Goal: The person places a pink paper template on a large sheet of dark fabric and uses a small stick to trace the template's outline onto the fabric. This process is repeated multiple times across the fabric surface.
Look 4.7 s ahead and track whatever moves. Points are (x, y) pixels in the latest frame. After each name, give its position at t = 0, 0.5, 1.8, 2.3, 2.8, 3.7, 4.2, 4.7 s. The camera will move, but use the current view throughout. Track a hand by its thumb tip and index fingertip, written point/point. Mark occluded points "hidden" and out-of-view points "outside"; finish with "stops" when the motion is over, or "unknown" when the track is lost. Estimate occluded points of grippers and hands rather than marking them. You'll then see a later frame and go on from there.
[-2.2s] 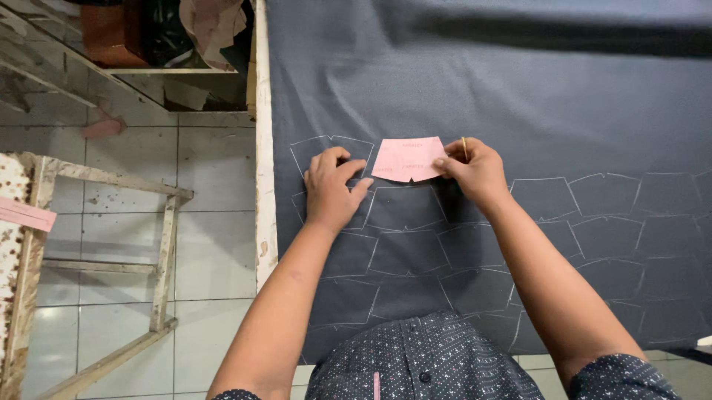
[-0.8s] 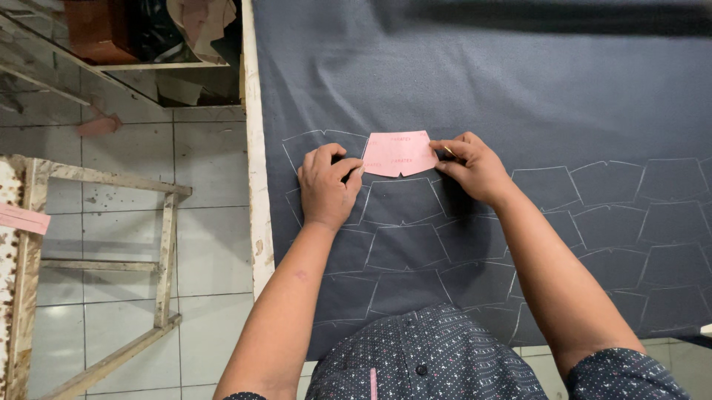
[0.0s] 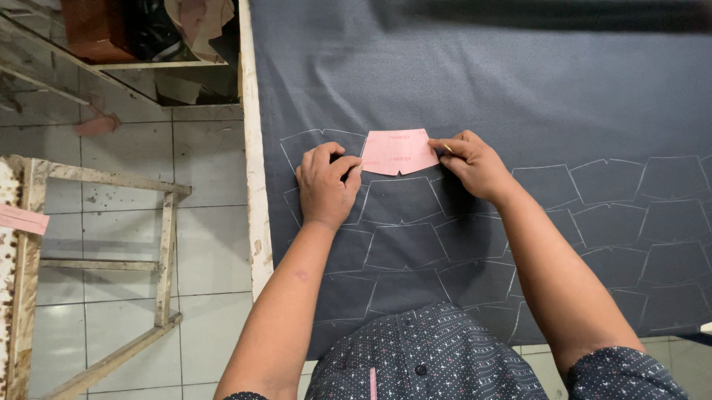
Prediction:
pink paper template: (398, 151) (396, 151) (381, 151) (396, 149) (402, 147) stops
small thin yellow marking stick: (448, 148) (442, 142) (371, 125) (435, 121) (445, 153) (412, 167) (403, 165) (403, 170)
left hand: (360, 169)/(359, 164) (430, 208)/(414, 163) (430, 210)/(414, 161) (423, 194)/(416, 165) (416, 143)/(409, 155) (407, 123)/(408, 152) stops
right hand: (442, 158)/(429, 144) (435, 148)/(429, 138) (370, 122)/(373, 119) (430, 122)/(431, 119) (446, 152)/(448, 150) (411, 175)/(414, 170) (405, 169)/(408, 163) (404, 175)/(407, 169)

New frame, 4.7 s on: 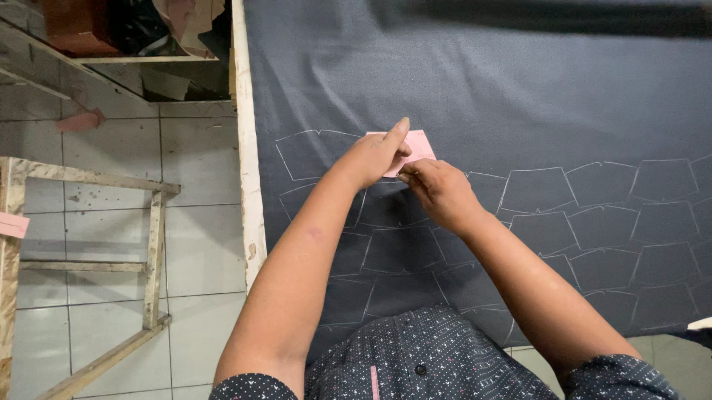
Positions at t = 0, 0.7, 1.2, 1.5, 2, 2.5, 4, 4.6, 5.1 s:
pink paper template: (406, 150) (408, 149) (406, 165) (496, 144) (496, 161) (490, 160) (472, 145) stops
small thin yellow marking stick: (402, 173) (422, 158) (435, 148) (534, 167) (543, 179) (544, 152) (521, 123) (519, 124) (519, 112)
left hand: (404, 122)/(408, 152) (394, 116)/(406, 147) (393, 207)/(382, 187) (408, 212)/(392, 177) (413, 215)/(393, 176) (416, 206)/(397, 174) (445, 159)/(434, 135) (447, 162)/(433, 135) (496, 175)/(486, 155)
right hand: (403, 178)/(406, 172) (375, 177)/(374, 171) (421, 175)/(439, 149) (510, 169)/(524, 163) (514, 189)/(543, 154) (520, 160)/(529, 148) (498, 135)/(506, 130) (496, 136)/(504, 129) (500, 128)/(510, 114)

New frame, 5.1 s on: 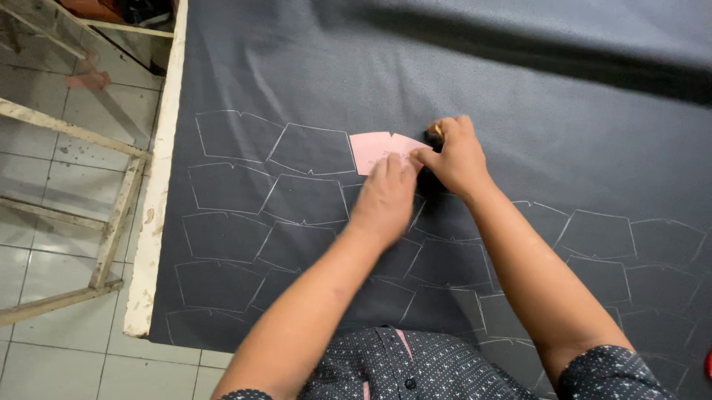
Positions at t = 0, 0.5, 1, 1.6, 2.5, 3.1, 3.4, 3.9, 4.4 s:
pink paper template: (387, 152) (377, 147) (365, 157) (384, 152) (389, 153) (398, 157) (399, 157) (405, 151) (402, 172)
small thin yellow marking stick: (438, 130) (362, 155) (348, 130) (395, 128) (438, 143) (425, 175) (423, 181) (376, 174) (462, 168)
left hand: (409, 191)/(404, 170) (425, 210)/(418, 162) (423, 213)/(409, 168) (422, 212)/(410, 168) (414, 187)/(411, 171) (402, 129)/(394, 158) (397, 126)/(396, 157) (387, 122)/(397, 154) (391, 165)/(388, 144)
right hand: (417, 143)/(431, 131) (351, 161)/(360, 161) (345, 127)/(349, 127) (391, 128)/(397, 126) (435, 143)/(440, 141) (425, 176)/(430, 173) (424, 182)/(427, 177) (376, 180)/(375, 174) (467, 166)/(456, 167)

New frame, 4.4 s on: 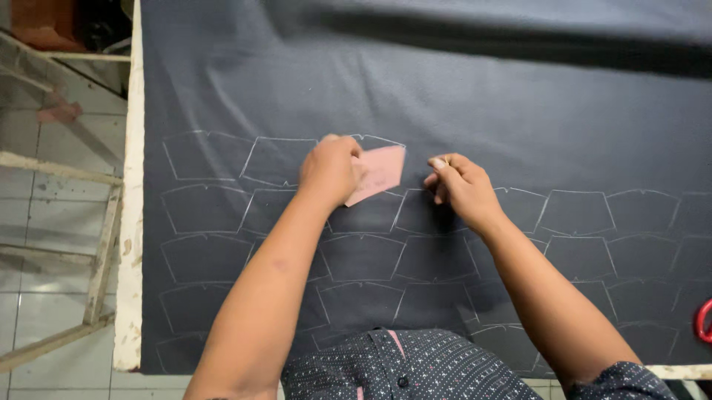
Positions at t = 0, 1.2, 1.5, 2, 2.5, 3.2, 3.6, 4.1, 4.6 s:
pink paper template: (376, 173) (438, 164) (438, 164) (437, 162) (437, 162) (437, 161) (437, 160) (438, 160) (418, 160)
small thin yellow marking stick: (435, 162) (488, 174) (488, 175) (488, 174) (492, 175) (486, 176) (487, 175) (494, 157) (414, 157)
left hand: (364, 167)/(358, 148) (400, 180)/(399, 171) (400, 179)/(399, 171) (402, 177)/(399, 169) (401, 177)/(399, 168) (453, 221)/(448, 178) stops
right hand: (439, 160)/(430, 163) (471, 180)/(474, 163) (471, 180)/(474, 164) (472, 177)/(474, 162) (472, 178)/(474, 162) (474, 177)/(474, 163) (474, 176)/(474, 163) (490, 160)/(487, 155) (412, 154)/(413, 157)

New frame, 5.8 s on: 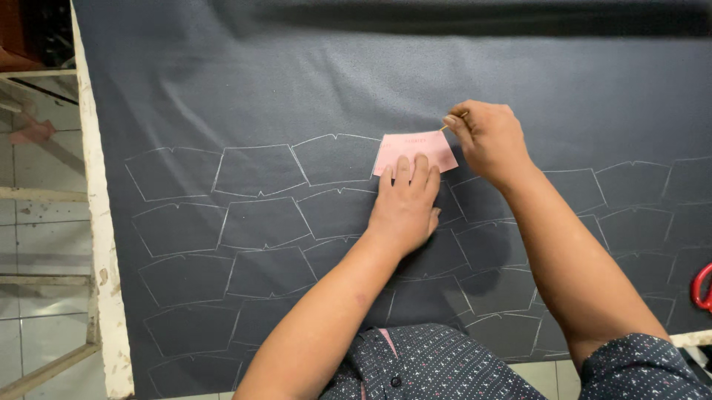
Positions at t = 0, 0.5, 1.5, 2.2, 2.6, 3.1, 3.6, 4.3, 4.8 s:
pink paper template: (415, 153) (420, 152) (424, 151) (426, 151) (426, 158) (455, 216) (455, 216) (445, 164) (525, 154)
small thin yellow marking stick: (448, 124) (460, 150) (429, 175) (409, 176) (428, 181) (496, 240) (502, 241) (599, 238) (592, 216)
left hand: (435, 214)/(434, 164) (434, 195)/(432, 168) (425, 137)/(420, 162) (415, 121)/(419, 152) (411, 161)/(412, 158) outside unknown
right hand: (446, 116)/(450, 118) (462, 143)/(467, 145) (429, 177)/(436, 171) (410, 182)/(416, 176) (432, 184)/(429, 182) (492, 250)/(497, 232) (491, 256)/(497, 232) (586, 256)/(598, 227) (582, 231)/(587, 209)

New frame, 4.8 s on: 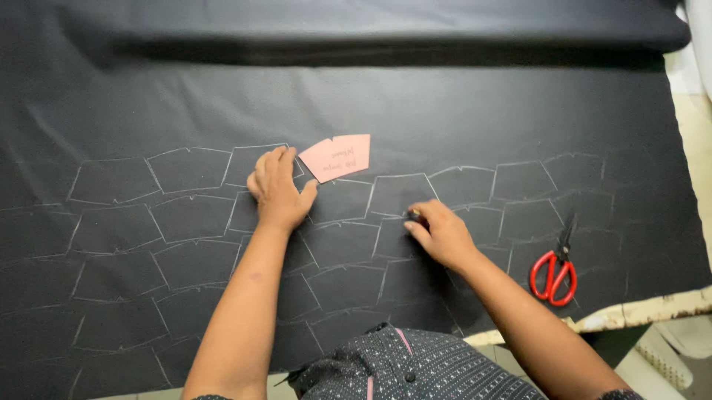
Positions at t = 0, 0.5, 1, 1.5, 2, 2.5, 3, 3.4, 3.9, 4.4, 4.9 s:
pink paper template: (337, 157) (329, 149) (326, 150) (324, 151) (325, 151) (324, 152) (324, 151) (299, 155) (299, 159) (308, 153) (315, 150)
small thin yellow marking stick: (415, 212) hidden hidden hidden hidden hidden (372, 140) (302, 155) (288, 143) (302, 133) (327, 130)
left hand: (314, 186)/(298, 153) (304, 167)/(292, 148) (292, 155)/(290, 147) (289, 154)/(289, 146) (292, 155)/(290, 148) (288, 155)/(290, 146) (349, 178)/(339, 164) (368, 189)/(341, 147) (369, 192)/(342, 153) stops
right hand: (407, 225)/(412, 206) (359, 168)/(367, 130) (355, 170)/(366, 136) (354, 171)/(364, 136) (354, 173)/(365, 138) (354, 172)/(364, 138) (362, 149)/(366, 133) (298, 148)/(301, 149) (284, 145)/(288, 143) (299, 131)/(303, 129) (326, 130)/(327, 128)

